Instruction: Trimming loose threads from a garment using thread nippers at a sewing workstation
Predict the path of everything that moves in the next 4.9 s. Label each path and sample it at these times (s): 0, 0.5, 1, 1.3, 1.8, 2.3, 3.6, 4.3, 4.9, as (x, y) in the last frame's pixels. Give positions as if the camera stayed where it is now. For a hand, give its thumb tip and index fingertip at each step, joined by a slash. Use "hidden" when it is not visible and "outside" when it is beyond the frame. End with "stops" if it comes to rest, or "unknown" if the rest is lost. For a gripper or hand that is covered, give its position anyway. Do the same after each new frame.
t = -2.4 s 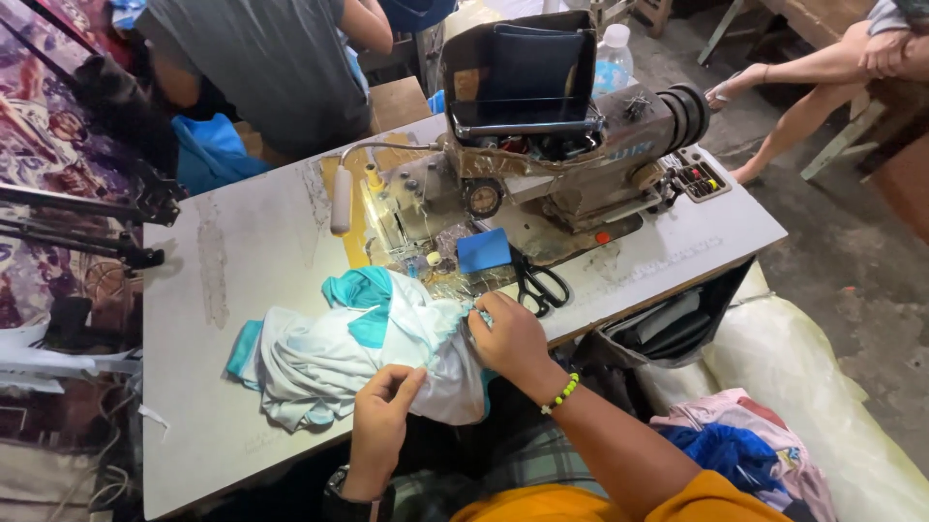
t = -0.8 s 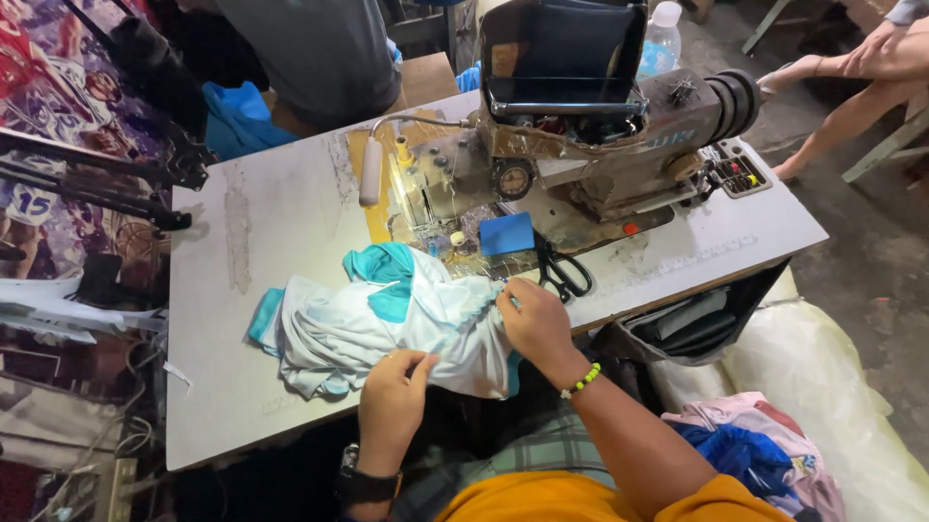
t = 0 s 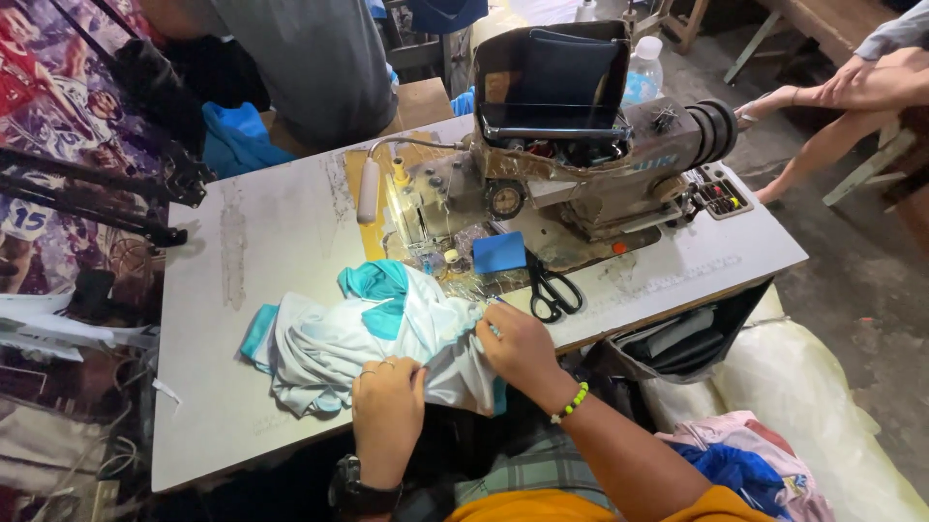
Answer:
white shirt with turquoise collar and cuffs: (377, 342) (364, 341) (371, 343) (360, 345) (354, 345) (352, 347) (364, 346) (359, 340) (356, 338)
left hand: (424, 373)/(417, 375) (458, 367)/(444, 336) (391, 367)/(394, 340) (443, 345)/(445, 325) (434, 337)/(440, 337) (424, 337)/(421, 342) (416, 387)/(403, 374) (393, 346)/(365, 332) (403, 322)/(408, 344)
right hand: (486, 322)/(500, 341) (466, 341)/(484, 358) (476, 323)/(492, 342) (453, 337)/(468, 347) (466, 328)/(456, 323) (461, 329)/(450, 323) (486, 307)/(500, 317) (485, 337)/(502, 337) (474, 337)/(487, 338)

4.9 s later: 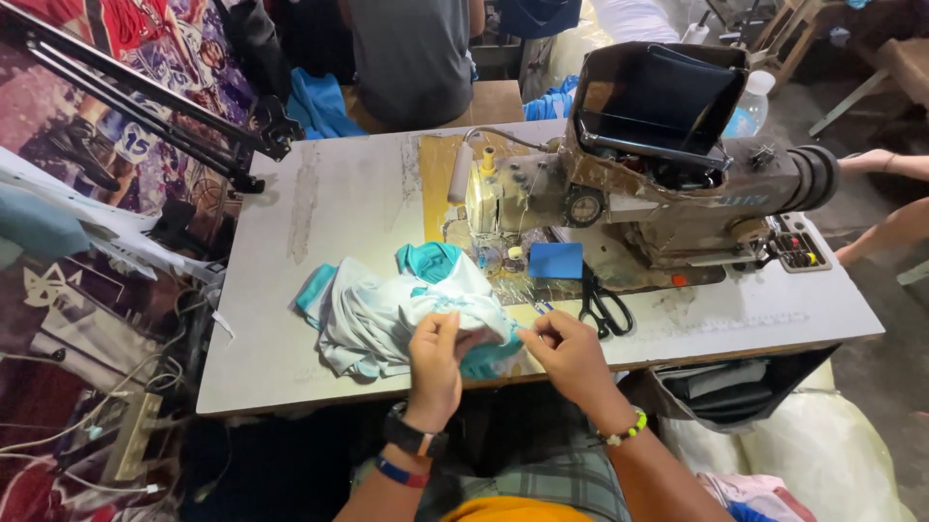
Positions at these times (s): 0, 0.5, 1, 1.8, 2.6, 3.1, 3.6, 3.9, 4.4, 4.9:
left hand: (457, 307)/(458, 329) (448, 336)/(463, 324) (423, 321)/(423, 319) (510, 336)/(514, 325) (424, 349)/(424, 332) (458, 355)/(443, 325) (459, 357)/(456, 351) (462, 367)/(468, 350) (440, 346)/(445, 330) (490, 343)/(500, 334)
right hand: (521, 336)/(534, 339) (520, 347)/(537, 359) (545, 335)/(565, 352) (530, 336)/(546, 339) (540, 330)/(551, 338) (549, 318)/(562, 324) (552, 321)/(564, 329) (550, 323)/(563, 332) (540, 330)/(552, 337) (522, 338)/(538, 339)

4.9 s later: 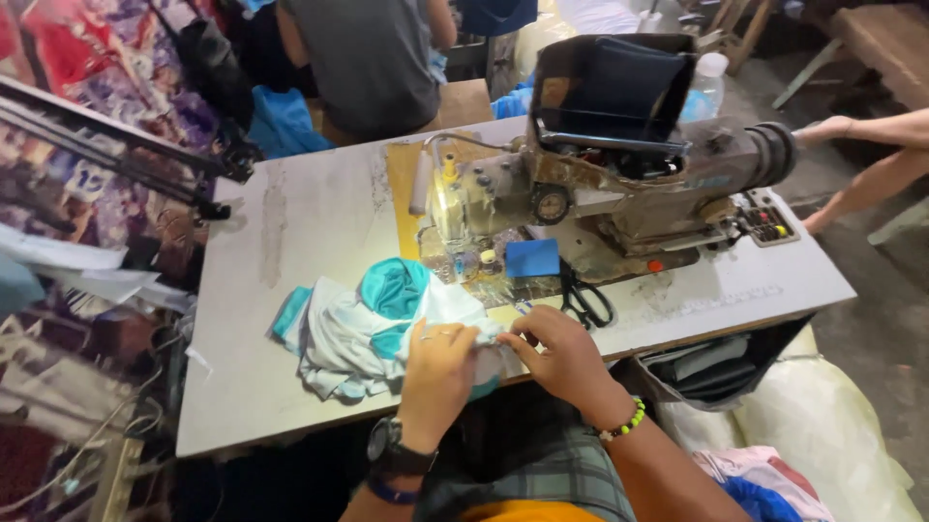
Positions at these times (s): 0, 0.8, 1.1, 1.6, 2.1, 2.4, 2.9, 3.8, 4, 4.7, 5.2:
white shirt with turquoise collar and cuffs: (386, 331) (389, 331) (402, 330) (410, 338) (398, 323) (396, 316) (395, 323) (384, 336) stops
left hand: (471, 348)/(480, 338) (384, 355)/(379, 327) (407, 366)/(402, 363) (427, 319)/(387, 287) (512, 374)/(497, 351) (508, 379)/(494, 366) (436, 323)/(430, 316) (433, 357)/(433, 349) (441, 366)/(444, 357) (448, 367)/(441, 373) (463, 369)/(453, 366)
right hand: (502, 341)/(518, 340) (503, 327)/(519, 335) (513, 327)/(541, 340) (539, 312)/(559, 322) (529, 317)/(545, 320) (532, 316)/(545, 319) (531, 309)/(540, 312) (471, 354)/(498, 356) (469, 357)/(499, 364) (470, 363)/(493, 372) (477, 355)/(499, 369)

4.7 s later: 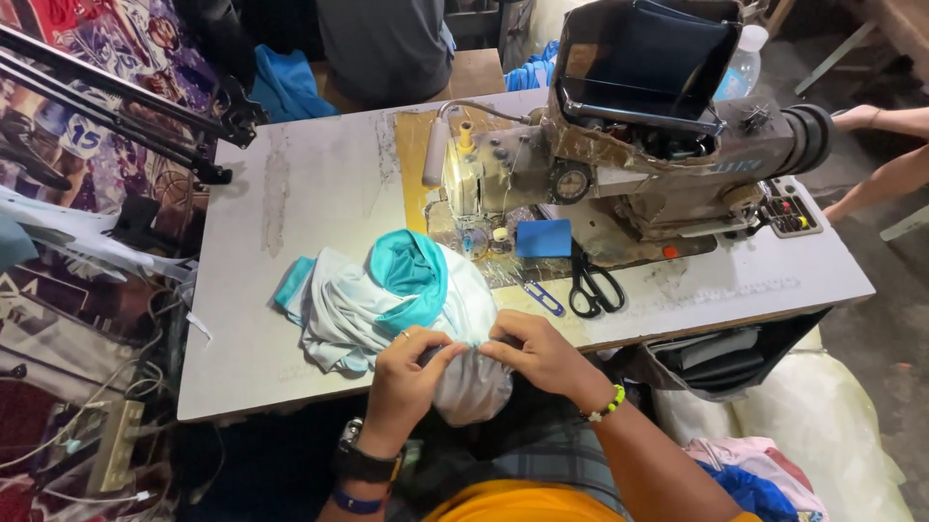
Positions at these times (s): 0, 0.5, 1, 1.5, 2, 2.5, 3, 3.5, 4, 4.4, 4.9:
left hand: (458, 347)/(451, 352) (474, 349)/(464, 345) (459, 339)/(455, 342) (435, 333)/(433, 328) (476, 337)/(461, 333) (444, 336)/(437, 339) (459, 313)/(446, 317) (478, 331)/(479, 300) (432, 301)/(435, 308) (432, 324)/(436, 312) (464, 334)/(463, 322)
right hand: (482, 343)/(505, 353) (489, 336)/(511, 350) (492, 330)/(513, 344) (488, 327)/(518, 340) (505, 299)/(531, 312) (509, 291)/(532, 313) (505, 299)/(531, 314) (488, 318)/(514, 331) (536, 298)/(547, 300) (535, 296)/(549, 308) (524, 301)/(539, 310)

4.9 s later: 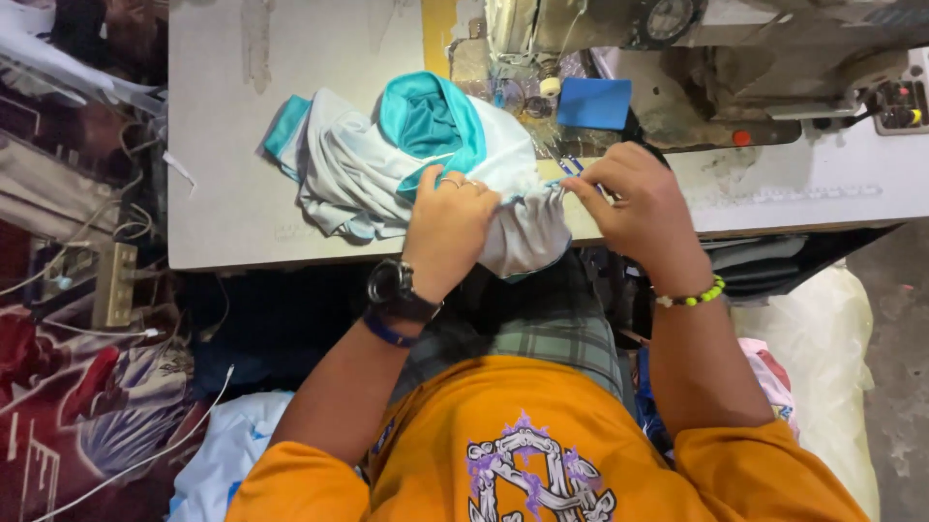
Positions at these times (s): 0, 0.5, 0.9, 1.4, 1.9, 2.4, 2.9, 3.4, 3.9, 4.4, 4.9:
left hand: (486, 212)/(487, 199) (466, 197)/(472, 207) (498, 204)/(499, 203) (487, 239)/(465, 226) (428, 204)/(422, 211) (471, 208)/(476, 166) (531, 209)/(523, 180) (454, 197)/(425, 197) (501, 227)/(496, 225) (490, 167)/(482, 159) (451, 168)/(450, 145)
right hand: (568, 180)/(585, 194) (570, 187)/(586, 196) (563, 191)/(580, 204) (594, 159)/(612, 169) (568, 164)/(582, 130) (579, 184)/(576, 194) (570, 179)/(569, 204) (566, 190)/(579, 211) (569, 196)/(573, 213) (569, 176)/(569, 194) (566, 169)/(593, 188)

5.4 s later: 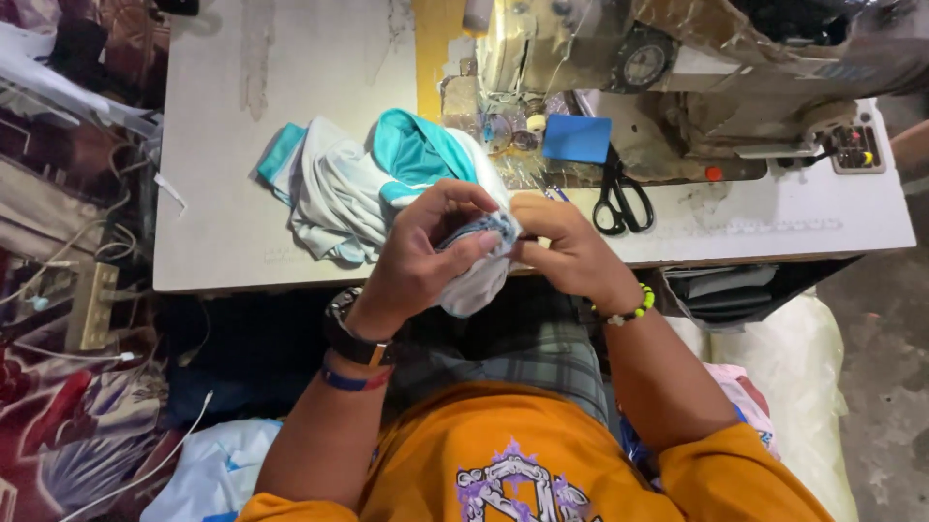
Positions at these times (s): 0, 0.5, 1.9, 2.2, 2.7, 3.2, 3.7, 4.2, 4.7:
left hand: (495, 240)/(495, 201) (470, 231)/(484, 214) (489, 253)/(486, 251) (464, 252)/(468, 238) (460, 245)/(490, 231) (470, 242)/(471, 249) (484, 233)/(501, 215) (472, 219)/(462, 231) (479, 190)/(493, 169)
right hand: (495, 246)/(514, 253) (498, 233)/(521, 240) (509, 243)/(534, 251) (524, 232)/(549, 249) (516, 239)/(543, 246) (517, 244)/(543, 251) (501, 241)/(519, 248) (515, 212)/(534, 208) (504, 215)/(539, 220)

